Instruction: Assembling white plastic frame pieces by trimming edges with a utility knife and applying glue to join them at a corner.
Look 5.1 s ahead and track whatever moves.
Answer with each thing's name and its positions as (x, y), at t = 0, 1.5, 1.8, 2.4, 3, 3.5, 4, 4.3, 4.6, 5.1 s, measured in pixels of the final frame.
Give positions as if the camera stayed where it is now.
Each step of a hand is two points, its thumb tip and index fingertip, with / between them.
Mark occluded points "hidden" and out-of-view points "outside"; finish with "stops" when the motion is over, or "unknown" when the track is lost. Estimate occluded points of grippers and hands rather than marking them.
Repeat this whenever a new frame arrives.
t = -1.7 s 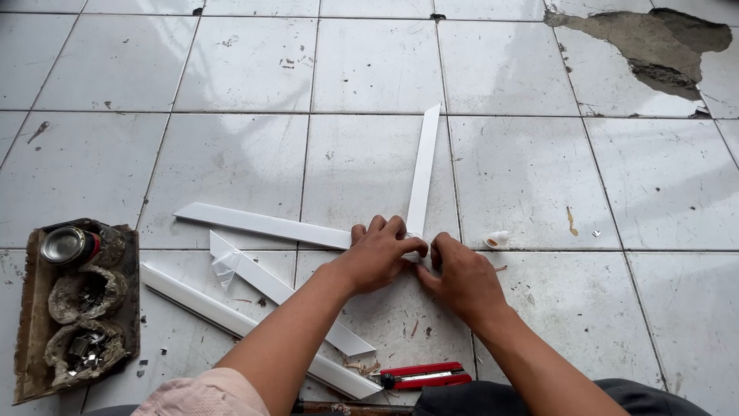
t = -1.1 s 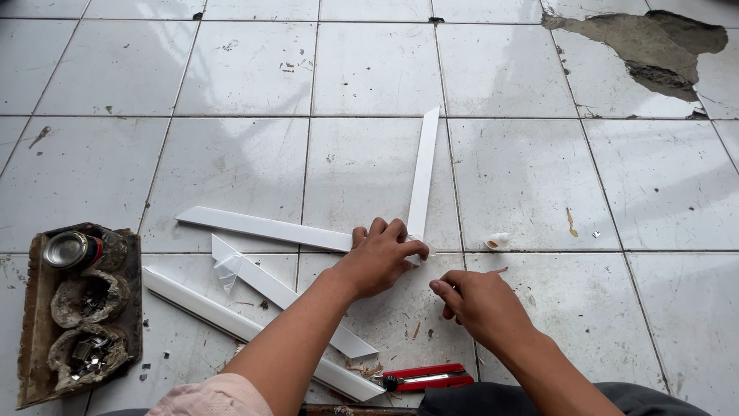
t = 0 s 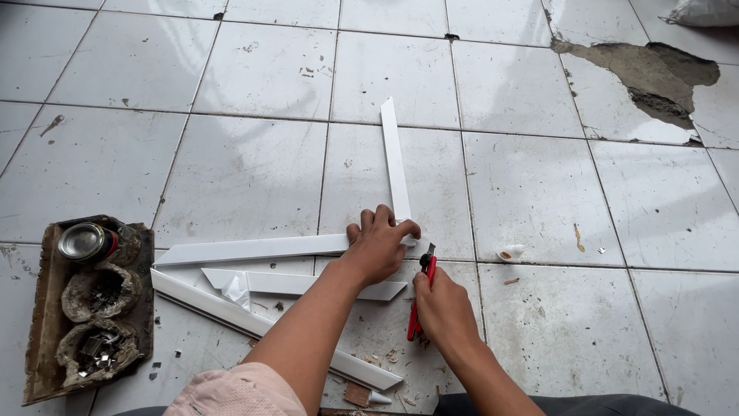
L-shaped white plastic frame corner: (323, 244) (322, 245) (322, 246) (324, 244) (347, 222) (353, 239) (350, 240) (366, 255) (363, 251) (344, 216)
red utility knife: (421, 296) (406, 290) (404, 290) (462, 319) (460, 334) (465, 346) stops
left hand: (397, 246)/(417, 239) (404, 248)/(413, 238) (404, 247)/(414, 238) (399, 244)/(419, 240) (417, 252)/(433, 254) (420, 283)/(450, 247) (426, 284)/(439, 244) (459, 311)/(433, 265) (450, 273)/(425, 253) (409, 238)/(399, 244)
right hand: (423, 273)/(422, 298) (405, 275)/(402, 292) (405, 274)/(404, 290) (455, 326)/(470, 339) (461, 352)/(458, 336) (468, 325)/(467, 316) (456, 245)/(460, 251) (452, 259)/(438, 257) (451, 258)/(440, 253) (444, 251)/(433, 242)

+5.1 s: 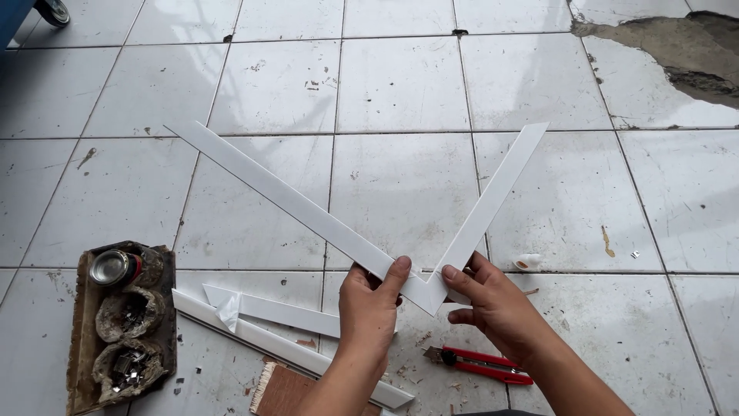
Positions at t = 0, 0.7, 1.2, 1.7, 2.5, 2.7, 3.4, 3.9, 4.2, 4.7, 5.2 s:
L-shaped white plastic frame corner: (341, 236) (355, 214) (353, 211) (353, 216) (348, 191) (359, 192) (358, 191) (358, 190) (358, 191) (365, 193) (357, 202)
left hand: (406, 257)/(399, 262) (402, 251)/(391, 237) (402, 251)/(393, 238) (400, 253)/(392, 241) (383, 280)/(352, 204) (411, 262)/(406, 221) (404, 264)/(409, 226) (404, 264)/(409, 225) (403, 263)/(408, 226) (416, 295)/(419, 221) (432, 289)/(410, 260)
right hand: (445, 268)/(436, 258) (459, 262)/(454, 246) (458, 266)/(456, 251) (456, 267)/(454, 252) (453, 268)/(455, 259) (457, 264)/(454, 251) (448, 273)/(442, 269) (446, 273)/(445, 274) (446, 274)/(445, 272) (445, 282)/(455, 283) (432, 300)/(436, 290)

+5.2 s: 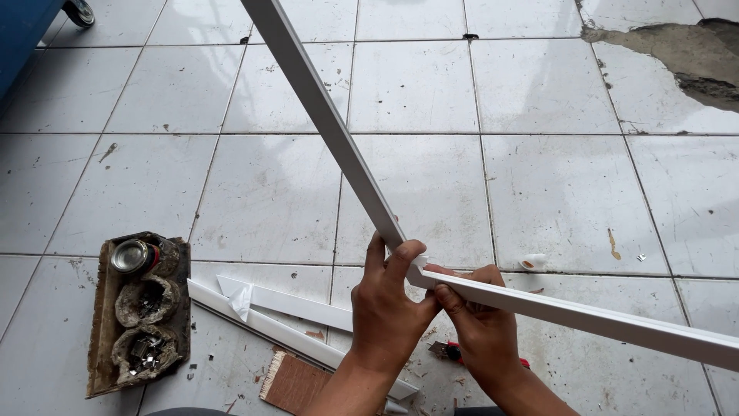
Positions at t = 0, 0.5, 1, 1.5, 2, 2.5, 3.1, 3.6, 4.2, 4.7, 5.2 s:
L-shaped white plastic frame corner: (369, 196) (372, 197) (370, 199) (385, 212) (386, 210) (396, 209) (402, 212) (404, 210) (404, 211) (397, 206) (388, 204)
small white glue bottle: (532, 261) (532, 261) (532, 261) (532, 261) (501, 257) (484, 283) (475, 287) (472, 287) (472, 288) (521, 240) (505, 242)
left hand: (440, 282)/(420, 253) (437, 291)/(421, 261) (438, 289)/(420, 260) (437, 291)/(423, 269) (429, 293)/(423, 269) (431, 295)/(430, 274) (431, 295)/(433, 276) (431, 296)/(433, 276) (431, 296)/(432, 275) (424, 296)/(425, 269) (416, 295)/(418, 261)
right hand: (440, 292)/(444, 283) (436, 297)/(445, 285) (436, 295)/(445, 275) (558, 285)/(572, 247) (492, 260)/(482, 257) (473, 300)/(464, 286) (462, 304)/(454, 286) (459, 301)/(459, 296) (456, 299)/(461, 300) (504, 242)/(505, 239) (492, 236)/(493, 235)

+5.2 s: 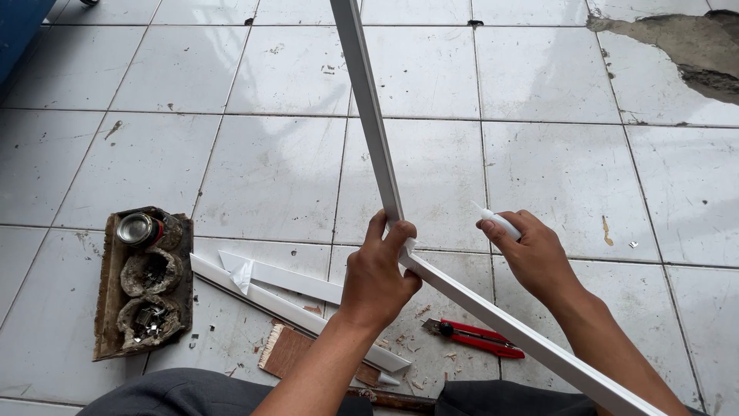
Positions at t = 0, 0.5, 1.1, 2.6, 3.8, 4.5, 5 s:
L-shaped white plastic frame corner: (386, 183) (388, 182) (389, 182) (386, 183) (336, 209) stops
small white glue bottle: (499, 223) (498, 224) (496, 224) (492, 226) (480, 249) stops
left hand: (410, 271)/(413, 238) (410, 272)/(414, 238) (409, 271)/(415, 237) (409, 272)/(413, 236) (449, 274)/(405, 236) (433, 269)/(409, 241) (436, 268)/(409, 241)
right hand: (486, 216)/(487, 217) (485, 216)/(489, 216) (482, 220)/(486, 220) (478, 229)/(483, 216) (463, 258)/(457, 265) (460, 258)/(464, 273) (461, 258)/(470, 276)

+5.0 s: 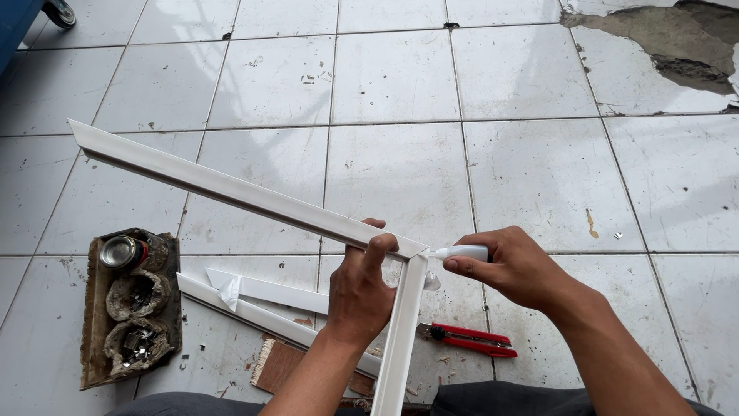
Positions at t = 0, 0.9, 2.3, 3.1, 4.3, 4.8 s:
L-shaped white plastic frame corner: (318, 221) (317, 222) (322, 225) (329, 219) (347, 201) (365, 252)
small white glue bottle: (461, 253) (465, 251) (510, 233) stops
left hand: (421, 274)/(391, 249) (423, 276)/(392, 252) (438, 281)/(379, 243) (438, 278)/(393, 244) (381, 218)/(387, 233) (409, 246)/(412, 246)
right hand: (444, 263)/(455, 280) (451, 260)/(450, 267) (535, 191)/(555, 179) (454, 219)/(457, 232) (489, 206)/(457, 221) (495, 199)/(460, 208)

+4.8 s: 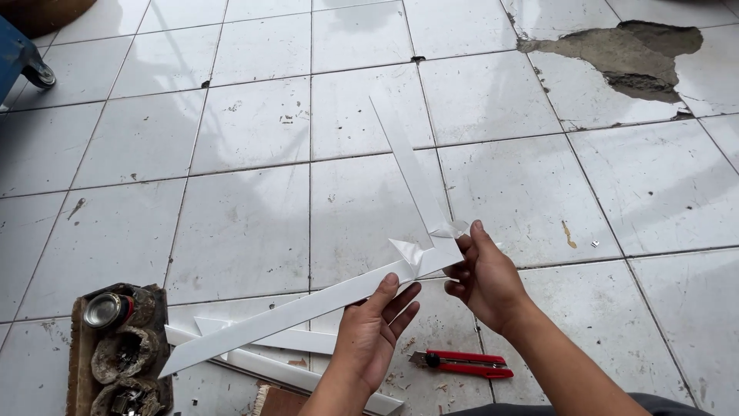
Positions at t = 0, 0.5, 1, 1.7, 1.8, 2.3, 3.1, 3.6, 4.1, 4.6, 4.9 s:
L-shaped white plastic frame corner: (352, 291) (377, 287) (360, 260) (325, 248) stops
short white frame strip with peeled film: (294, 340) (294, 340) (294, 340) (294, 340) (294, 340) (288, 334) (400, 255) (426, 213) (398, 228) (336, 219) (331, 222)
left hand: (396, 277)/(400, 276) (402, 283)/(406, 283) (373, 274)/(359, 266) (352, 279)/(343, 268) (338, 274)/(343, 273) (335, 337)/(354, 326) (353, 281)/(352, 244) (382, 284)/(363, 264) (385, 267)/(390, 262) (374, 275)/(371, 254) (371, 274)/(369, 254)
right hand: (474, 222)/(442, 233) (482, 223)/(454, 235) (449, 240)/(436, 247) (460, 240)/(441, 243) (449, 250)/(444, 243) (447, 239)/(440, 267) (464, 234)/(467, 241) (415, 275)/(416, 266) (394, 307)/(404, 307) (397, 308)/(396, 294) (400, 306)/(406, 291)

